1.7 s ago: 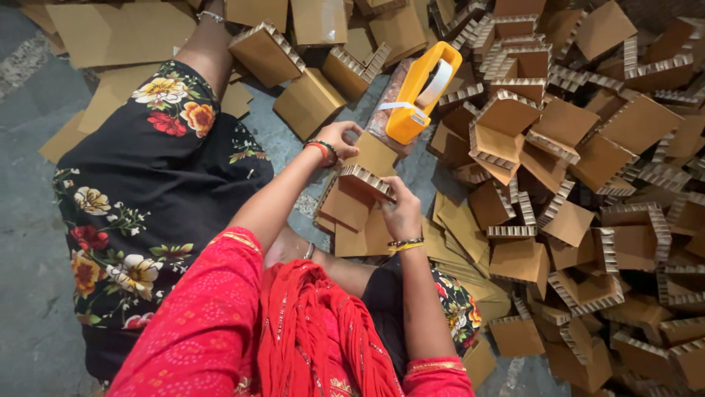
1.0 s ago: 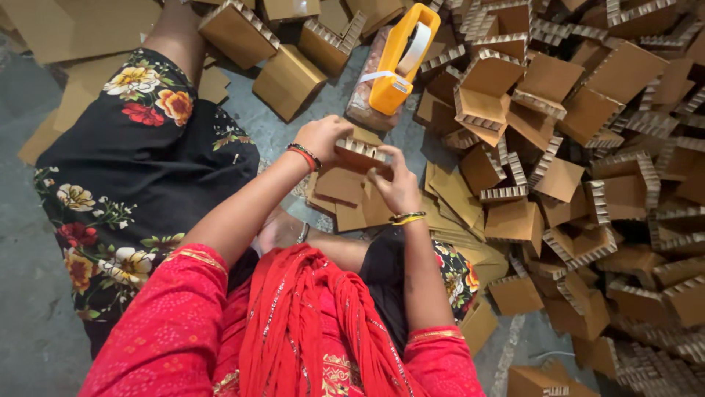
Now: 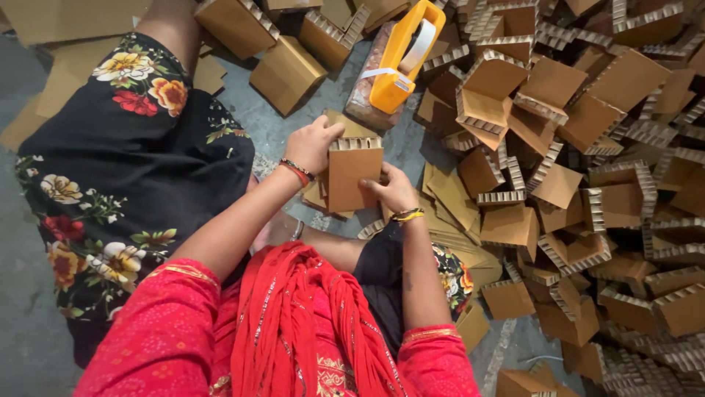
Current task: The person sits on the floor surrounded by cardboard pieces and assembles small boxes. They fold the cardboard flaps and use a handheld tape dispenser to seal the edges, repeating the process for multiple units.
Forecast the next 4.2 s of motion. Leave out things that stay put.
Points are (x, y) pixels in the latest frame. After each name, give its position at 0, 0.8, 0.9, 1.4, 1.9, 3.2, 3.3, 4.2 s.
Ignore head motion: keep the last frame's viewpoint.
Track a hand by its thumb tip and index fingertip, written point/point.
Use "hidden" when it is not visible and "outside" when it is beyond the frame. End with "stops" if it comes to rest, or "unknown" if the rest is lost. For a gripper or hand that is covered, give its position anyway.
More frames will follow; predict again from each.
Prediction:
honeycomb cardboard corner piece: (355, 174) (360, 161) (360, 159) (368, 143) (374, 138) (367, 175) (362, 177) (356, 144)
thin tan cardboard sheet: (344, 149) (350, 138) (351, 135) (361, 145) (366, 140) (366, 165) (362, 166) (355, 139)
left hand: (328, 143)/(337, 137) (344, 169)/(345, 146) (347, 151)/(349, 141) (354, 120)/(355, 121) (359, 119)/(358, 119) (354, 174)/(365, 158) (346, 177)/(361, 159) (350, 157)/(359, 98)
right hand: (363, 182)/(365, 164) (360, 165)/(372, 148) (358, 164)/(372, 148) (389, 130)/(395, 121) (407, 107)/(399, 127) (376, 164)/(379, 147) (379, 153)/(379, 145) (353, 151)/(363, 128)

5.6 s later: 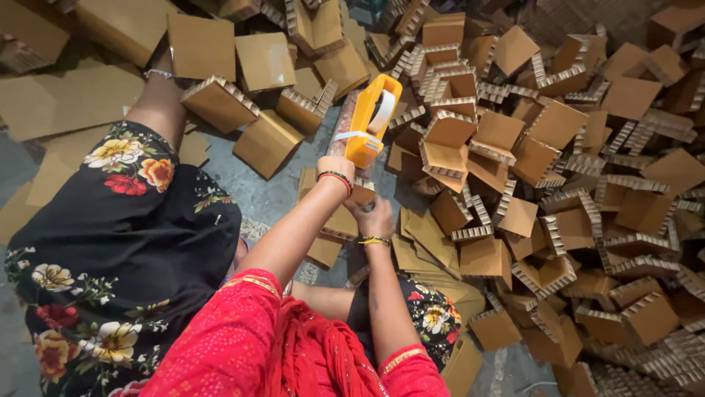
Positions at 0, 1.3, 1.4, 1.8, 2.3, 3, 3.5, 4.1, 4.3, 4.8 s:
honeycomb cardboard corner piece: (359, 190) (341, 190) (338, 195) (355, 195) (361, 191) (367, 187) (362, 189) (337, 198) hidden hidden
thin tan cardboard sheet: (356, 187) (326, 185) (327, 188) (350, 191) (355, 188) (363, 183) (358, 185) (339, 191) hidden hidden
honeycomb cardboard corner piece: (446, 144) (446, 144) (446, 144) (446, 144) (446, 144) (446, 144) (446, 144) (446, 144) (446, 144) (408, 188)
left hand: (344, 172)/(343, 173) (324, 213)/(315, 183) (329, 220)/(324, 179) (344, 194)/(352, 183) (345, 189)/(355, 178) (357, 185)/(353, 171) (347, 185)/(350, 174) (326, 205)/(336, 199) (201, 106)/(96, 68) (327, 218)/(326, 202)
right hand: (351, 204)/(372, 204) (356, 200)/(366, 189) (359, 204)/(363, 190) (374, 188)/(377, 179) (390, 151)/(385, 154) (357, 190)/(371, 178) (364, 172)/(368, 169) (383, 193)/(386, 189) (462, 159)/(474, 145) (420, 192)/(432, 185)

